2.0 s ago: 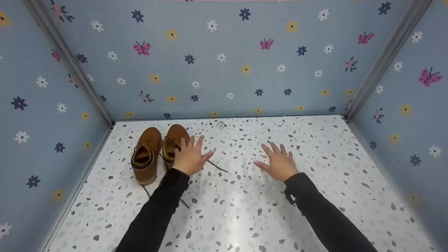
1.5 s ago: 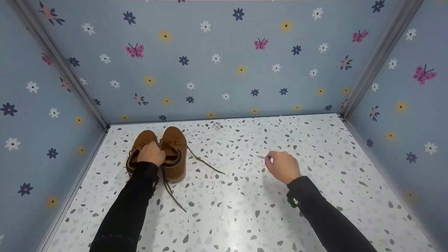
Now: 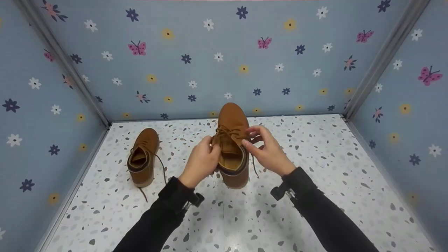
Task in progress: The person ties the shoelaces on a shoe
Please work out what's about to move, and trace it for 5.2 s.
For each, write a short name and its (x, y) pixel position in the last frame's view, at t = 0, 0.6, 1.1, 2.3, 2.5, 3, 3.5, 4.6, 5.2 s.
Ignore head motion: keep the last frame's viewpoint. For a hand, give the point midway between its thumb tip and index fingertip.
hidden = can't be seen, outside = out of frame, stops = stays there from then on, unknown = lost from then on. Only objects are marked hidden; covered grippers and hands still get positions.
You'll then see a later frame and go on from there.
brown suede shoe: (233, 143) (248, 178) (245, 194) stops
brown shoelace: (231, 133) (245, 166) (245, 182) (245, 184) (245, 183) (245, 183) (245, 183) (257, 182) (253, 180)
left hand: (213, 141) (231, 174) (231, 189) (208, 160) (218, 160) (220, 162) (222, 153) (253, 160) (213, 164)
right hand: (240, 134) (253, 171) (251, 188) (266, 182) (270, 178) (274, 169) (274, 154) (284, 155) (258, 142)

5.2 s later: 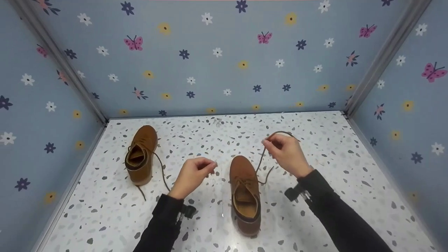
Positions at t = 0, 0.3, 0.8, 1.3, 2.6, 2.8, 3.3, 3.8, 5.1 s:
brown shoelace: (252, 179) (243, 175) (242, 179) (245, 180) (247, 176) (247, 175) (247, 176) (246, 179) (243, 181)
left hand: (212, 162) (210, 163) (218, 165) (234, 168) (235, 174) (236, 175) (237, 173) (237, 172) (233, 178)
right hand: (257, 140) (229, 140) (227, 151) (253, 171) (259, 160) (257, 161) (255, 173) (247, 179) (244, 177)

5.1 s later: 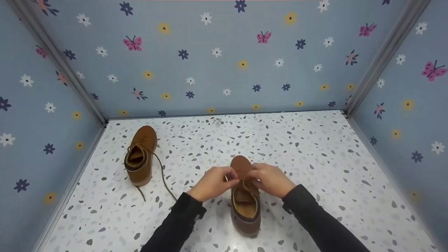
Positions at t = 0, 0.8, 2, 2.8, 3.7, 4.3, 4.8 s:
left hand: (233, 178) (230, 180) (230, 178) (215, 184) (214, 181) (207, 190) (208, 186)
right hand: (244, 177) (280, 170) (256, 177) (272, 180) (271, 182) (278, 186) (279, 183)

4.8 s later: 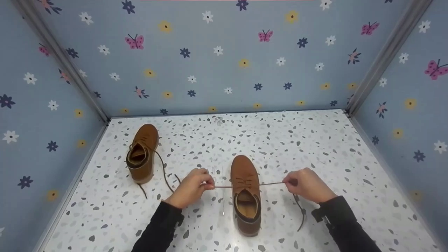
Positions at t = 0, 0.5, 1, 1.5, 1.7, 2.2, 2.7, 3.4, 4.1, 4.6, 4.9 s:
brown shoelace: (246, 185) (246, 184) (246, 183) (245, 183) (245, 183) (244, 180) (233, 174) (233, 179) (233, 178) (235, 177) (237, 178)
left hand: (209, 184) (219, 165) (227, 160) (226, 172) (227, 173) (229, 173) (229, 175) (228, 172) (233, 168) (229, 166) (228, 171)
right hand: (280, 181) (273, 177) (271, 168) (273, 168) (276, 163) (255, 151) (222, 155) (231, 182) (231, 189) (235, 180) (239, 178)

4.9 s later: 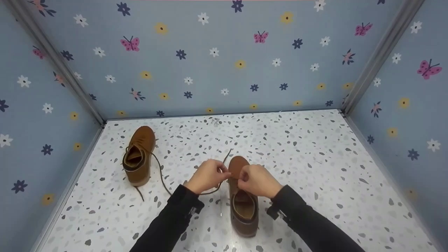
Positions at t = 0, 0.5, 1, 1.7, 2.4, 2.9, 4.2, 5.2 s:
brown shoelace: (234, 179) (235, 183) (235, 185) (240, 186) stops
left hand: (225, 172) (228, 184) (227, 190) (241, 193) (237, 187) (235, 181) (229, 180) (230, 180)

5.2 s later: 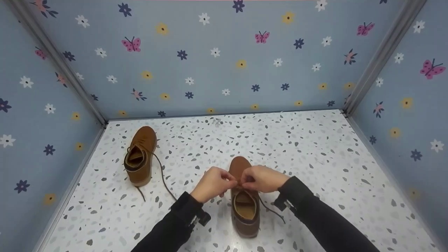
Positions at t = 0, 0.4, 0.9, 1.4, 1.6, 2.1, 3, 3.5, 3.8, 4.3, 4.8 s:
left hand: (231, 180) (231, 181) (232, 181) (236, 185) (237, 188) (233, 176) (233, 177) (230, 176) (224, 176) (230, 176) (226, 177)
right hand: (239, 183) (241, 185) (243, 180) (242, 177) (242, 177) (240, 177) (238, 184) (243, 180) (247, 183) (243, 184) (252, 179)

